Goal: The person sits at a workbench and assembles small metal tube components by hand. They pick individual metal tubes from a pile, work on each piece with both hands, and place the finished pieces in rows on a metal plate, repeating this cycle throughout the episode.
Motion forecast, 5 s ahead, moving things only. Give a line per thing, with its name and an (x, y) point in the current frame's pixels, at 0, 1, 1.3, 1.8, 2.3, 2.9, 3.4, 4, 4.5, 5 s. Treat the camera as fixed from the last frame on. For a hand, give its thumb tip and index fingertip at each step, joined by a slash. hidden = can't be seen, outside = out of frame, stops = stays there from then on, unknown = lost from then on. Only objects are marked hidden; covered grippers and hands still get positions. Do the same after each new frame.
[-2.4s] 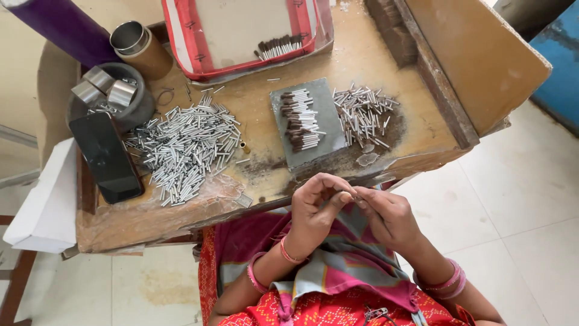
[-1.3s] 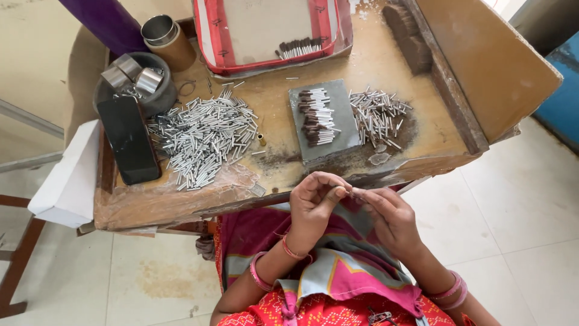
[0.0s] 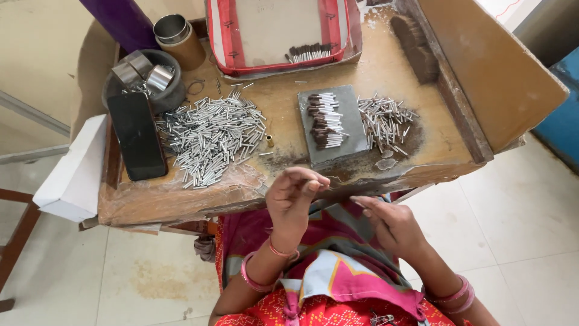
thin black stick tool: hidden hidden hidden hidden (385, 229) (392, 221) stops
small metal tube with bristles: (359, 204) (365, 208) (363, 209) (361, 216) (363, 214) (374, 211) (374, 211) stops
left hand: (328, 187)/(327, 184) (356, 205)/(355, 201) (357, 205)/(352, 202) (357, 208)/(354, 206) (360, 216)/(356, 211) (369, 214)/(366, 209) (371, 209)/(369, 210) (368, 209)/(366, 210) (366, 217)/(362, 212) (365, 217)/(364, 210)
right hand: (369, 213)/(356, 195) (367, 211)/(367, 207) (364, 215)/(367, 209) (367, 221)/(368, 217) (366, 220)/(367, 215) (375, 213)/(378, 212) (376, 215)/(378, 213) (376, 218)/(376, 214) (373, 220)/(372, 219) (373, 221)/(377, 218)

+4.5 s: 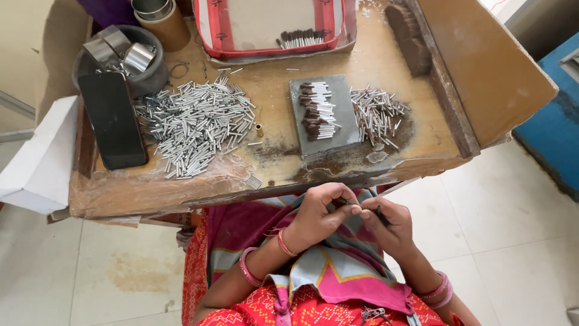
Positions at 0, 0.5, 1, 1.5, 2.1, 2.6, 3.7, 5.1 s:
thin black stick tool: (381, 216) (381, 216) (382, 218) (393, 191) (407, 157) hidden (397, 215) (391, 222)
small metal tube with bristles: (360, 207) (361, 207) (360, 209) (336, 121) hidden hidden hidden hidden
small metal tube with bristles: hidden hidden hidden (396, 143) (381, 148) (373, 137) (376, 198) (373, 203)
left hand: (357, 210)/(353, 206) (356, 210)/(355, 203) (357, 206)/(354, 203) (329, 126)/(329, 122) (381, 152)/(378, 138) (365, 128)/(365, 127) (371, 196)/(372, 195) (369, 204)/(366, 200)
right hand: (363, 213)/(362, 212) (363, 214)/(366, 211) (363, 214)/(368, 213) (397, 149)/(403, 143) (387, 153)/(389, 149) (389, 158)/(379, 133) (375, 204)/(379, 201) (374, 211)/(373, 206)

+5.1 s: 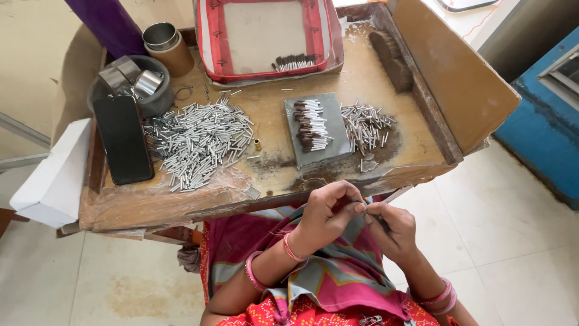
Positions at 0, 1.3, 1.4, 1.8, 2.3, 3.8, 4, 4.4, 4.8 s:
bunch of metal tubes with brown bristles: (311, 125) (311, 125) (311, 125) (311, 125) (323, 123) hidden (334, 255) (319, 129) (317, 122)
thin black stick tool: (383, 224) (395, 128) stops
left hand: (361, 207)/(358, 204) (315, 113)/(310, 99) (310, 108)/(309, 97) (303, 70)/(311, 69) (332, 133)/(318, 86) (334, 278)/(341, 266) (344, 271)/(338, 266) (315, 126)/(305, 132) (291, 119)/(291, 124)
right hand: (367, 215)/(366, 211) (341, 104)/(330, 88) (345, 104)/(333, 87) (331, 71)/(320, 66) (328, 77)/(324, 73) (332, 296)/(315, 251) (361, 223)/(365, 196) (387, 184)/(398, 163) (392, 181)/(401, 160)

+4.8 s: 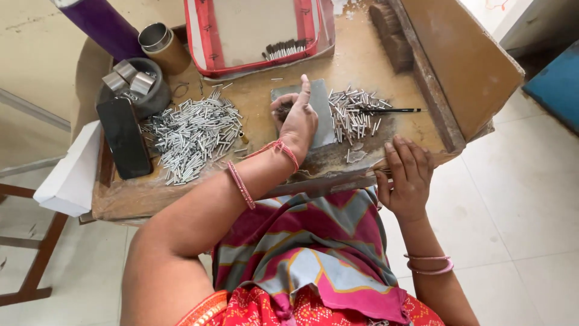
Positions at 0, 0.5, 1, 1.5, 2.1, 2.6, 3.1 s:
bunch of metal tubes with brown bristles: (285, 110) (286, 105) (311, 225) (266, 241) (279, 254) stops
left hand: (275, 107)/(276, 113) (277, 103)/(278, 112) (335, 217)/(326, 212) (288, 246)/(276, 249) (301, 259)/(299, 245) (301, 255)/(298, 248) (301, 254)/(301, 243)
right hand: (379, 168)/(389, 145) (379, 169)/(390, 145) (375, 170)/(386, 147) (365, 169)/(376, 147) (290, 253)/(286, 244) (285, 253)/(282, 247) (285, 258)/(283, 250)

